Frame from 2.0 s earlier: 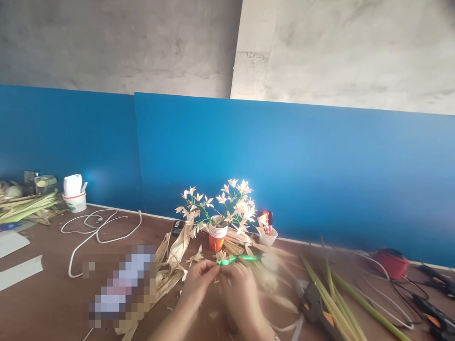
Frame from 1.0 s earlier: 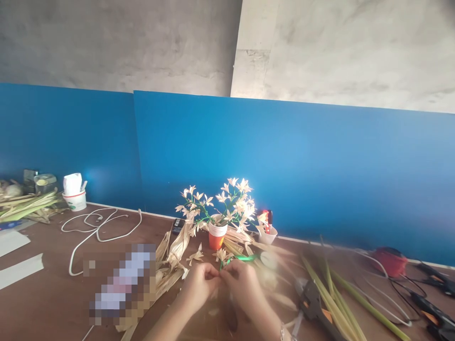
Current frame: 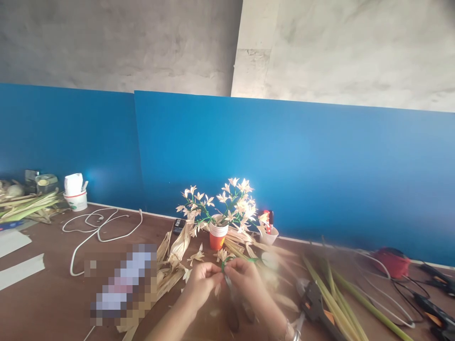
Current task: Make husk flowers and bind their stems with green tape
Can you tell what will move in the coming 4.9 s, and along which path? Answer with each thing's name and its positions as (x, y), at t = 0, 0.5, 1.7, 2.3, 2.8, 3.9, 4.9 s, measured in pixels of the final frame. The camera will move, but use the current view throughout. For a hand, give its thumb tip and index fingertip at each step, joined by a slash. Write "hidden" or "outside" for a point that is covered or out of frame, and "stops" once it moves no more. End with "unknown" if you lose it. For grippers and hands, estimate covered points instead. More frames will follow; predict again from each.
husk flower sprig with green stem: (223, 262) (222, 262) (222, 263) (222, 263) (223, 263) (224, 270) (226, 271)
left hand: (227, 272)/(225, 279) (225, 275)/(223, 281) (217, 278)/(219, 277) (224, 272)/(222, 280) (224, 274)/(226, 280) (223, 274)/(224, 280) (229, 280)/(225, 289)

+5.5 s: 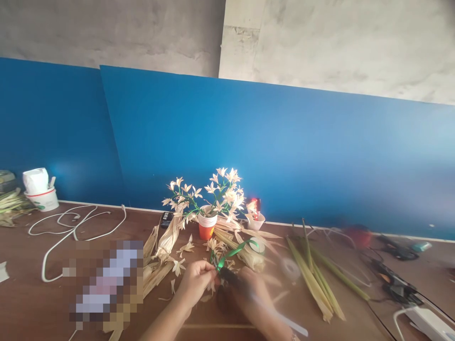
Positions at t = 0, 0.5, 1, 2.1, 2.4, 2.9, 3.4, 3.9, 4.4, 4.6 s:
black glue gun with orange trigger: (239, 283) (239, 283) (238, 282) (239, 283) (239, 282) (239, 282) (248, 282) (299, 280) (304, 289) (304, 289)
right hand: (234, 284)/(236, 293) (235, 286)/(237, 292) (238, 286)/(238, 292) (239, 287)/(239, 293) (238, 286)/(240, 294) (239, 287)/(239, 294) (241, 280)/(245, 288) (315, 293)/(300, 275) (224, 270)/(218, 262) (221, 266)/(224, 275)

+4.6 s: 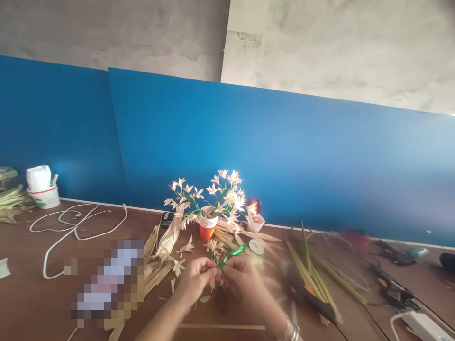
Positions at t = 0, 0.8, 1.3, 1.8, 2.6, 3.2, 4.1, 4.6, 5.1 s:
left hand: (220, 268)/(218, 272) (210, 265)/(213, 268) (210, 268)/(213, 269) (210, 267)/(212, 272) (210, 269)/(213, 274) (211, 271)/(216, 276) (211, 269)/(216, 277) (213, 272)/(217, 277) (216, 273)/(219, 279)
right hand: (222, 267)/(224, 276) (217, 270)/(215, 280) (216, 270)/(217, 283) (216, 267)/(214, 279) (218, 261)/(217, 271) (220, 260)/(221, 272) (221, 264)/(219, 274) (218, 268)/(218, 274) (217, 266)/(221, 277)

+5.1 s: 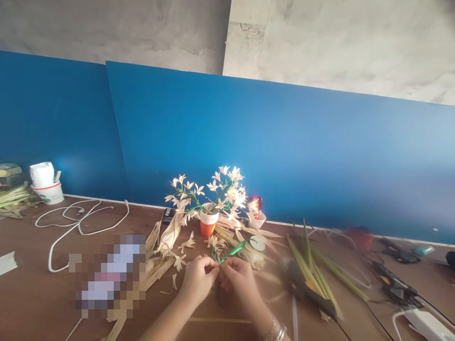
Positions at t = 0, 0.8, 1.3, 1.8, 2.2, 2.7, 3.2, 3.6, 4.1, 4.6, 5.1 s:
husk flower sprig with green stem: (216, 257) (215, 257) (216, 258) (216, 256) (215, 258) (216, 257) (208, 255) (205, 255) stops
green tape strip: (233, 251) (232, 253) (233, 253) (232, 253) (232, 254) (235, 255) (229, 250) (226, 248) stops
dark-handled scissors: hidden hidden hidden hidden hidden hidden (224, 278) (223, 273) (226, 271) (227, 270) (230, 269)
left hand: (216, 268)/(219, 273) (220, 268)/(219, 274) (219, 269)/(220, 280) (217, 266)/(218, 275) (226, 271)/(223, 281) (221, 266)/(220, 276) (208, 252)/(207, 259) (209, 249)/(206, 257) (206, 250)/(206, 253) (205, 247)/(203, 253) (204, 244)/(201, 246)
right hand: (217, 262)/(221, 272) (218, 261)/(221, 272) (218, 264)/(220, 275) (220, 262)/(219, 267) (221, 261)/(220, 270) (222, 260)/(222, 265) (232, 262)/(230, 264) (236, 288)/(232, 275) (243, 286)/(235, 276) (244, 282)/(234, 278) (239, 282)/(234, 277)

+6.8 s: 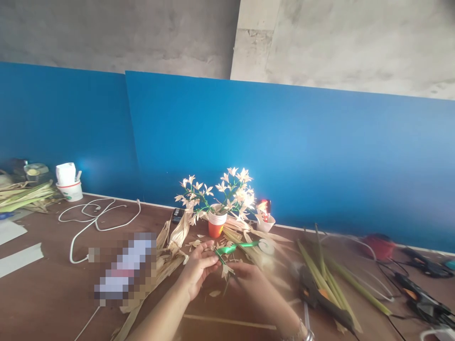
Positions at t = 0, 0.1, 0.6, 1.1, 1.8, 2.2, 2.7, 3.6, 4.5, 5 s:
left hand: (218, 258)/(213, 243) (219, 258)/(213, 242) (219, 258)/(212, 241) (218, 260)/(215, 243) (219, 262)/(217, 244) (220, 262)/(217, 244) (219, 258)/(215, 242) (218, 257)/(215, 241) (220, 255)/(217, 257) (222, 258)/(217, 260)

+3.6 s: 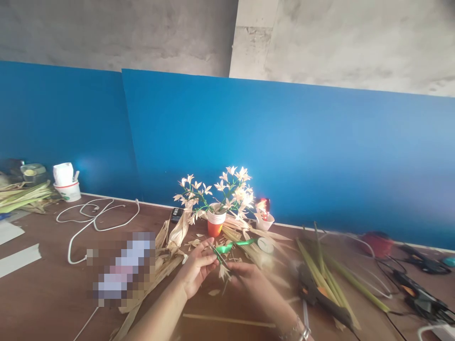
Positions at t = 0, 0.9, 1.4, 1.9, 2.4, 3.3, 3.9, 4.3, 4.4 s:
husk flower sprig with green stem: (220, 260) (219, 259) (219, 259) (221, 261) (220, 261) (213, 260) (214, 265) (213, 267) (211, 262)
left hand: (217, 256)/(214, 240) (220, 255)/(216, 256) (221, 257)/(217, 259) (222, 260)/(218, 262) (222, 259)/(218, 262) (218, 259)/(216, 257) (224, 261)/(222, 267) (224, 260)/(221, 270) (216, 250)/(217, 255)
right hand: (229, 277)/(222, 270) (227, 280)/(221, 267) (226, 280)/(220, 267) (227, 282)/(220, 267) (226, 281)/(219, 268) (230, 277)/(228, 272) (226, 283)/(225, 277) (226, 287)/(224, 281) (227, 282)/(225, 272)

